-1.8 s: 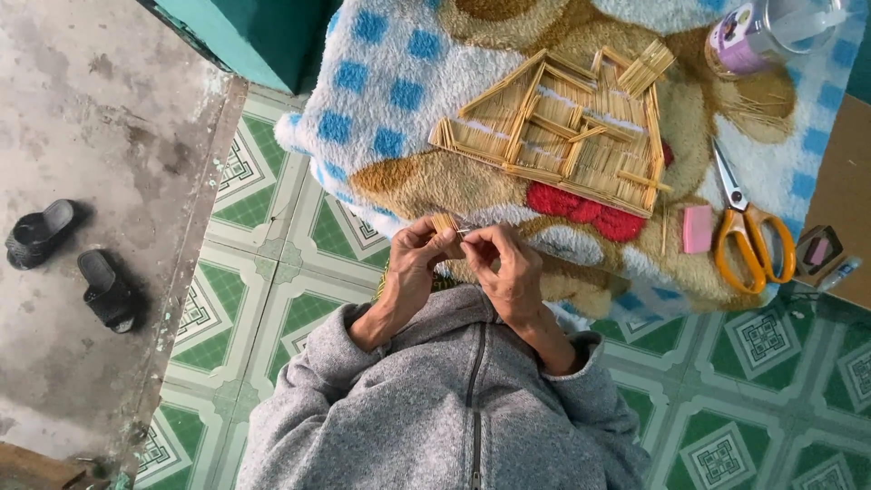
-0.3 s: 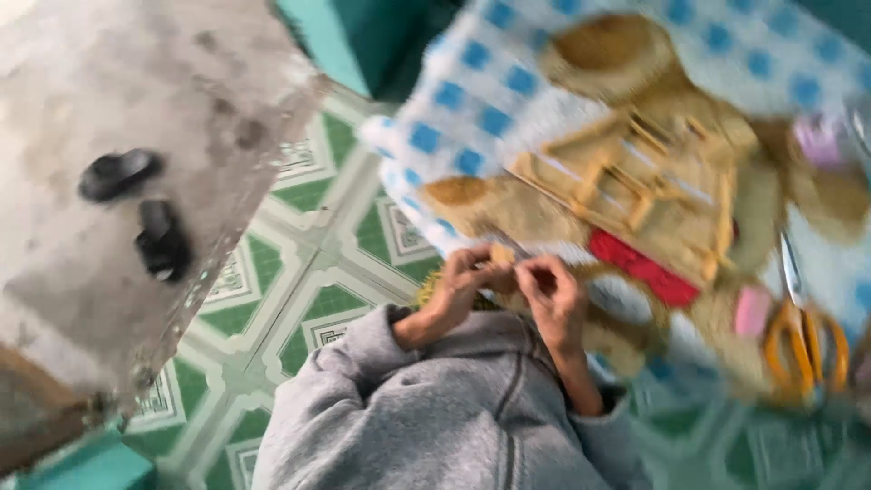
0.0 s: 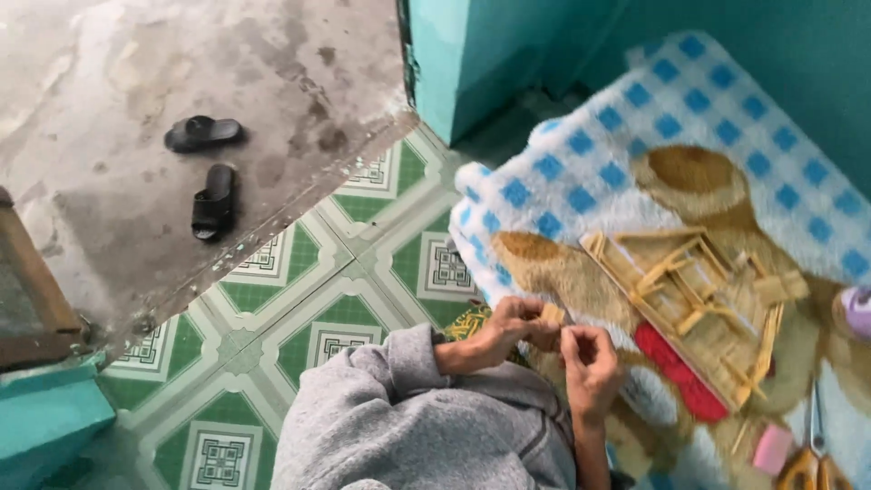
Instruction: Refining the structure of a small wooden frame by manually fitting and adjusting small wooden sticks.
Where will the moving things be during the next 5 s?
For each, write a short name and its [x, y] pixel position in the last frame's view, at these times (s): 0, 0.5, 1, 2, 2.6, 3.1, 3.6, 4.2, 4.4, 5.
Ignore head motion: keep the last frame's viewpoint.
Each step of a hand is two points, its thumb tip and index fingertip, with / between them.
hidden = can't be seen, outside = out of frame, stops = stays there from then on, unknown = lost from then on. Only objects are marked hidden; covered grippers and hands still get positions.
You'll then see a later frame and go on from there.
small wooden stick panel: [553, 316] [548, 319] [547, 320] hidden [539, 296] [547, 307] [528, 307] [518, 306] [520, 306] [538, 306]
left hand: [558, 324]/[550, 331] [552, 324]/[532, 330] [554, 326]/[548, 331] [523, 266]/[547, 257] [549, 307]/[548, 309] [561, 318]/[559, 319] [535, 317]/[535, 321] [525, 313]/[528, 318] stops
right hand: [569, 331]/[570, 338] [564, 329]/[566, 338] [562, 332]/[561, 340] [484, 352]/[461, 309] [569, 333]/[567, 315] [555, 323]/[562, 324] [543, 321]/[546, 324] [533, 321]/[538, 325] [542, 322]/[553, 312] [370, 345]/[360, 311]

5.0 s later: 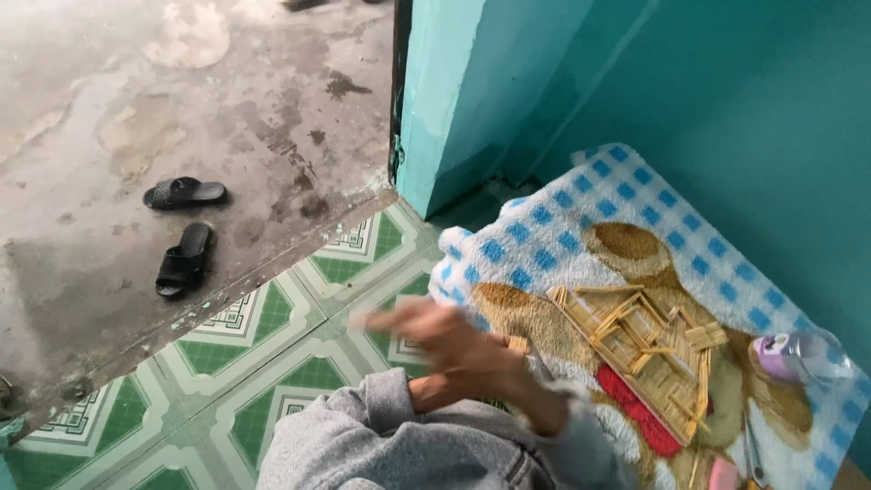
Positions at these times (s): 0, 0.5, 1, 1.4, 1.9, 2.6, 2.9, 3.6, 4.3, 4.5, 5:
small wooden stick panel: [517, 346] [509, 338] [542, 355] [546, 356] [528, 356] [514, 337] [504, 333] stops
left hand: [506, 356]/[510, 357] [518, 344]/[515, 347] [543, 366]/[542, 365] [545, 372]/[543, 371] [532, 370]/[530, 369] [517, 344]/[516, 354] [506, 339]/[505, 349] [496, 344]/[497, 343] [504, 342]/[505, 348] stops
right hand: [387, 359]/[377, 330] [522, 369]/[522, 365] [557, 372]/[562, 363] [568, 366]/[559, 361] [543, 366]/[540, 362] [738, 360]/[737, 363] [770, 391]/[746, 360] [754, 352]/[744, 331] [735, 361]/[721, 341] [738, 360]/[721, 342] [729, 352]/[723, 337]

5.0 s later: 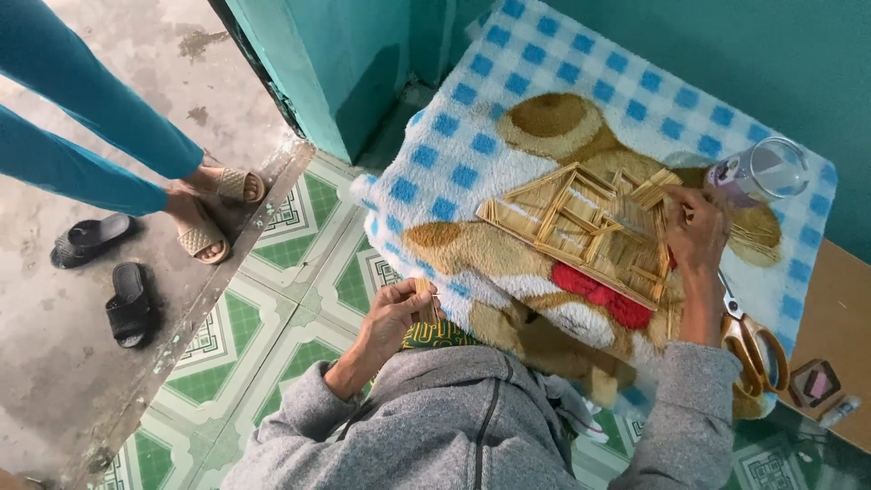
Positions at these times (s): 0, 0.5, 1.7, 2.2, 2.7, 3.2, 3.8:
small wooden stick panel: [423, 289] [420, 291] [428, 288] [429, 289] [427, 291] [432, 290] [375, 257]
left hand: [428, 293]/[433, 295] [426, 296]/[431, 298] [432, 293]/[436, 292] [432, 295]/[438, 297] [431, 295]/[433, 297] [435, 298]/[440, 304] [382, 267]/[387, 270]
right hand: [673, 203]/[665, 190] [669, 198]/[668, 190] [697, 202]/[695, 190] [682, 201]/[680, 194] [677, 198]/[686, 204] [694, 225]/[705, 232] [687, 268]/[695, 278]

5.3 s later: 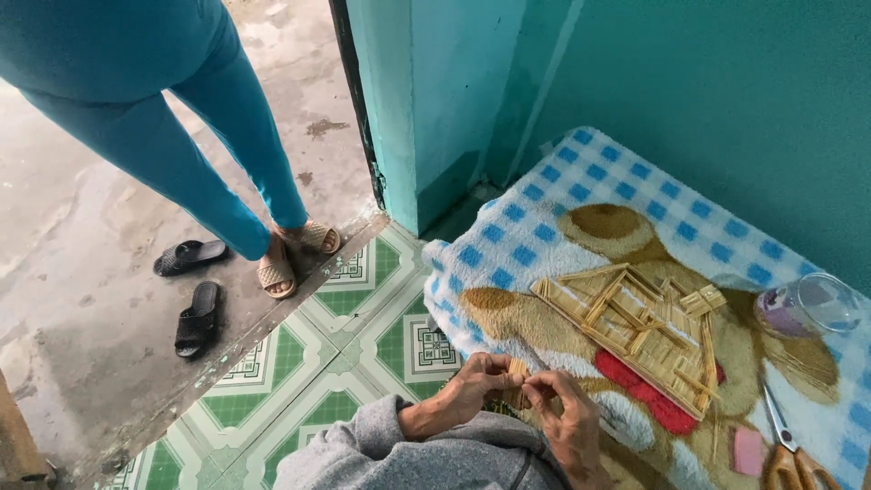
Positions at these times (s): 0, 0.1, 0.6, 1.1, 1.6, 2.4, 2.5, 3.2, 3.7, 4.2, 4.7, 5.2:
small wooden stick panel: [519, 369] [518, 369] [516, 367] [534, 369] [523, 374] [535, 373] [534, 373] [548, 374] stops
thin wooden stick: hidden hidden hidden hidden [732, 440] [730, 425] [727, 430] [690, 421] [570, 398] [559, 386] hidden hidden
left hand: [523, 376]/[522, 383] [523, 377]/[521, 382] [522, 376]/[523, 381] [523, 385]/[526, 384] [525, 382]/[526, 380] [537, 381]/[537, 380] [537, 380]/[538, 379] [556, 384]/[554, 383] [560, 384]/[556, 387] [568, 381]/[552, 382] [566, 380]/[553, 385] [562, 385]/[543, 387]
right hand: [526, 388]/[530, 384] [527, 387]/[531, 383] [527, 383]/[530, 382] [552, 379]/[553, 376] [746, 450]/[747, 460] [729, 437]/[737, 447] [718, 436]/[727, 444] [682, 426]/[698, 418] [576, 384]/[575, 381] [565, 374]/[564, 373] [556, 373]/[560, 371] [555, 371]/[558, 371]

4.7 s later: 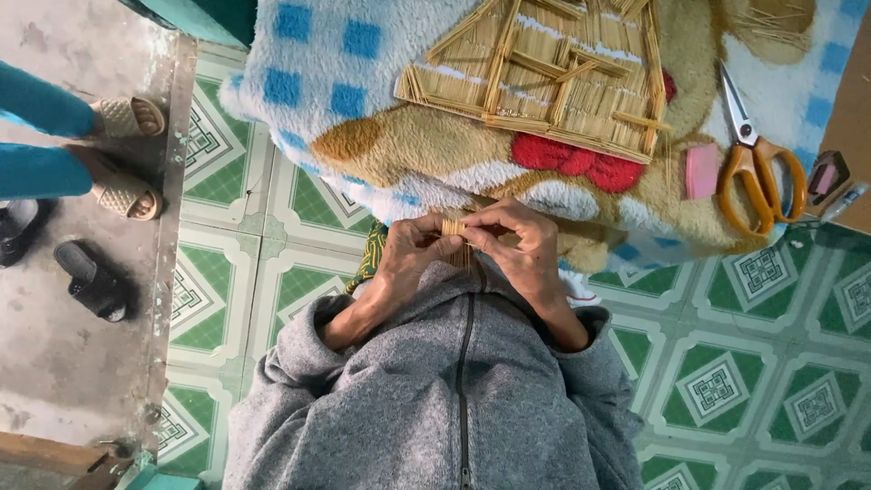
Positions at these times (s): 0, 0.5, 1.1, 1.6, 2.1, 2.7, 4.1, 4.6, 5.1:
thin wooden stick: hidden hidden hidden hidden hidden hidden [490, 221] [467, 222] [464, 220]
left hand: [477, 234]/[464, 245] [476, 238]/[454, 249] [468, 228]/[451, 242] [474, 230]/[450, 243] [469, 230]/[456, 238] [461, 236]/[465, 233] [461, 219]/[461, 222] [471, 213]/[465, 218] [470, 211]/[459, 221]
right hand: [464, 225]/[468, 218] [462, 223]/[466, 219] [456, 235]/[469, 231] [460, 227]/[464, 236] [462, 226]/[468, 240] [709, 196]/[709, 202] [497, 233]/[500, 229] [476, 230]/[482, 231] [471, 232]/[480, 220]

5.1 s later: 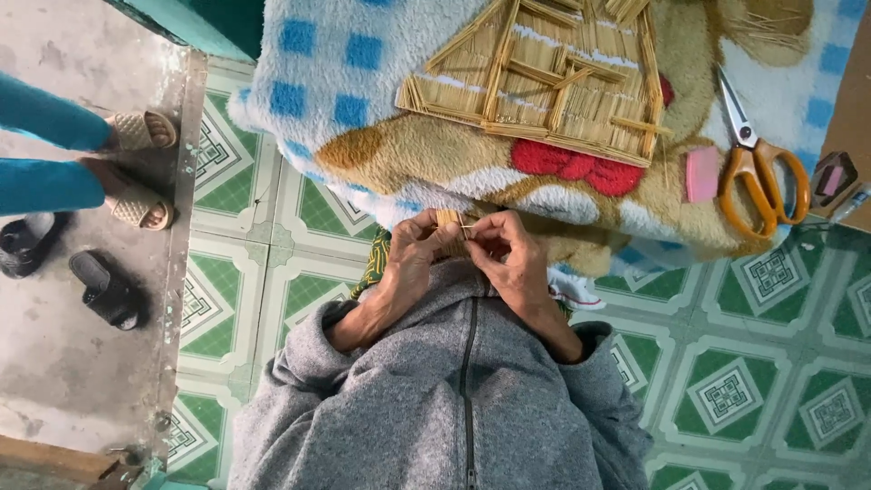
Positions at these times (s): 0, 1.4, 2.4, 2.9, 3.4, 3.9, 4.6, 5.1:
small wooden stick panel: [448, 220] hidden [454, 232] [451, 225] [453, 233] [449, 229] [454, 232] [464, 238]
thin wooden stick: hidden hidden hidden [480, 248] [472, 245] [463, 240] hidden hidden
left hand: [468, 217]/[457, 227] [480, 255]/[481, 249] [463, 238]/[464, 234] [457, 232]/[460, 230] [471, 237]/[465, 240] [469, 229]/[464, 234] [465, 237]/[465, 235] [479, 244]/[479, 241]
right hand: [470, 237]/[479, 226] [473, 232]/[476, 226] [662, 219]/[665, 225] [494, 255]/[494, 253] [483, 255]/[486, 255] [473, 248]/[481, 244] [476, 255]/[484, 235] [482, 246]/[486, 243]

